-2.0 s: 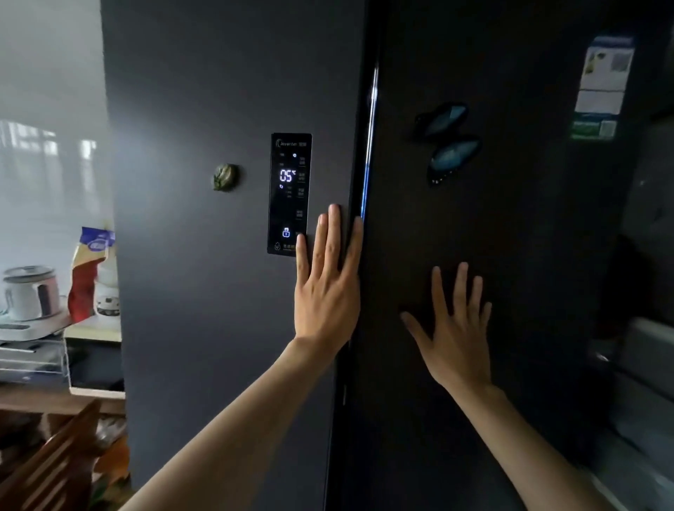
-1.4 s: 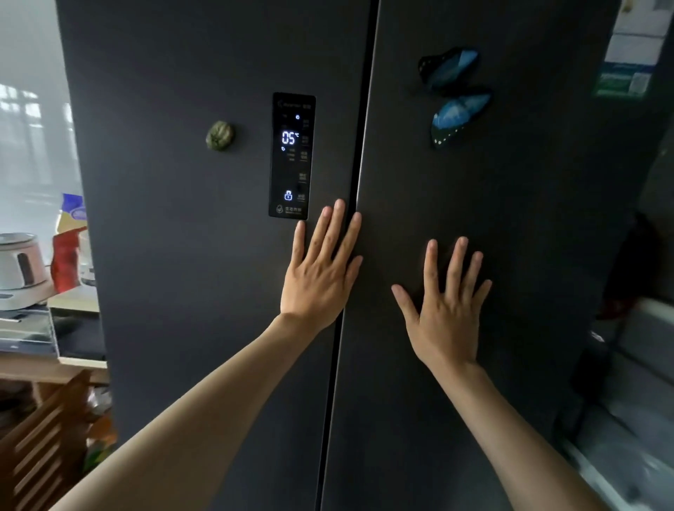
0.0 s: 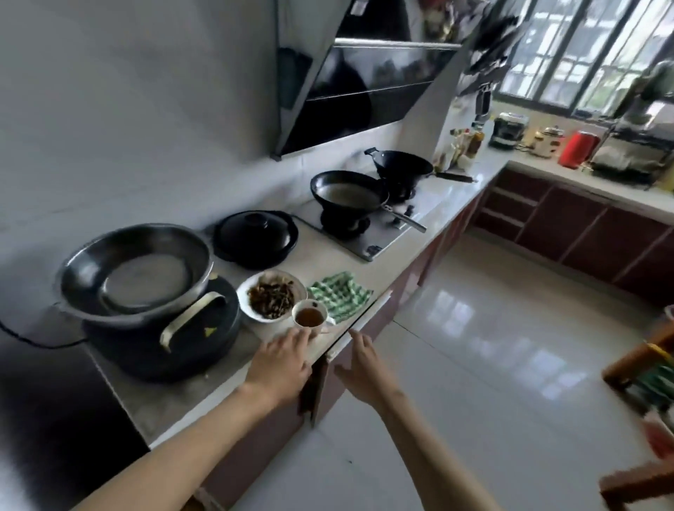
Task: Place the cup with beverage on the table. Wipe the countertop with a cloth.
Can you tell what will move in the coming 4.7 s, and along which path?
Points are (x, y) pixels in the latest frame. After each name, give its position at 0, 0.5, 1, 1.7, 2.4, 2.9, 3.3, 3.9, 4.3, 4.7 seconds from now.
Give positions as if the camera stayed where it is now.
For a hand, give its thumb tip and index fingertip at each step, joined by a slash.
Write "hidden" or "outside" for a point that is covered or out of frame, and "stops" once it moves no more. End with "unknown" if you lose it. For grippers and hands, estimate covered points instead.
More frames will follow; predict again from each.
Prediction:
white cup of brown beverage: (310, 318) (307, 318) (329, 304) (507, 302) outside outside outside outside outside outside
left hand: (308, 358)/(308, 324) (312, 343)/(294, 302) (329, 329)/(315, 292) (491, 316)/(495, 287) outside outside outside outside outside outside
right hand: (338, 363)/(354, 326) (311, 331)/(319, 292) (330, 315)/(332, 288) (499, 307)/(519, 294) outside outside outside outside outside outside

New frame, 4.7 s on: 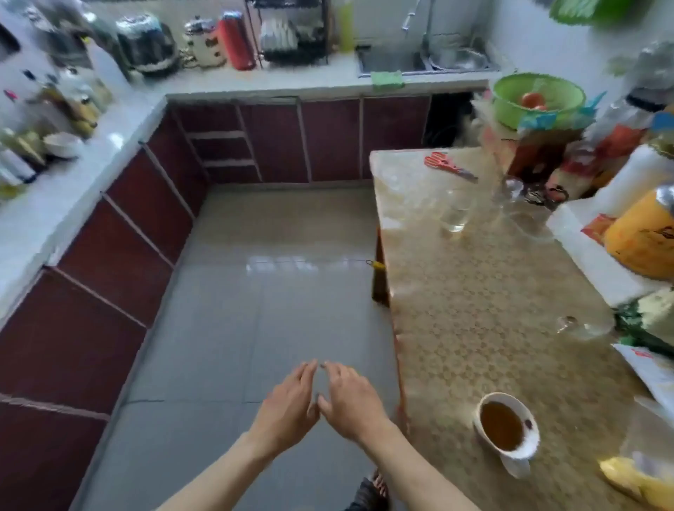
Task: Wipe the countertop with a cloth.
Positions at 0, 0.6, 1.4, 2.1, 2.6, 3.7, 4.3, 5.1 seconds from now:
left hand: (321, 396)/(313, 355) outside outside unknown
right hand: (318, 395)/(323, 362) outside outside outside outside outside outside outside

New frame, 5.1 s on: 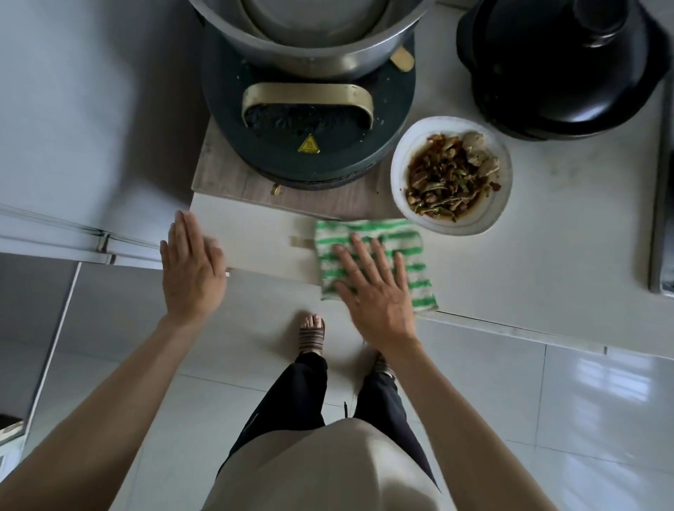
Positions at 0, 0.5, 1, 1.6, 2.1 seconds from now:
green and white striped cloth: (374, 263) (564, 308) (324, 261) (528, 285) (559, 288)
left hand: (207, 244)/(184, 223) (211, 242)/(190, 222) (202, 246)/(195, 231) (218, 252)/(193, 219) (373, 299)/(373, 248)
right hand: (340, 280)/(345, 246) (517, 307)/(538, 282) (280, 272)/(287, 239) (484, 280)/(508, 255) (436, 284)/(456, 241)

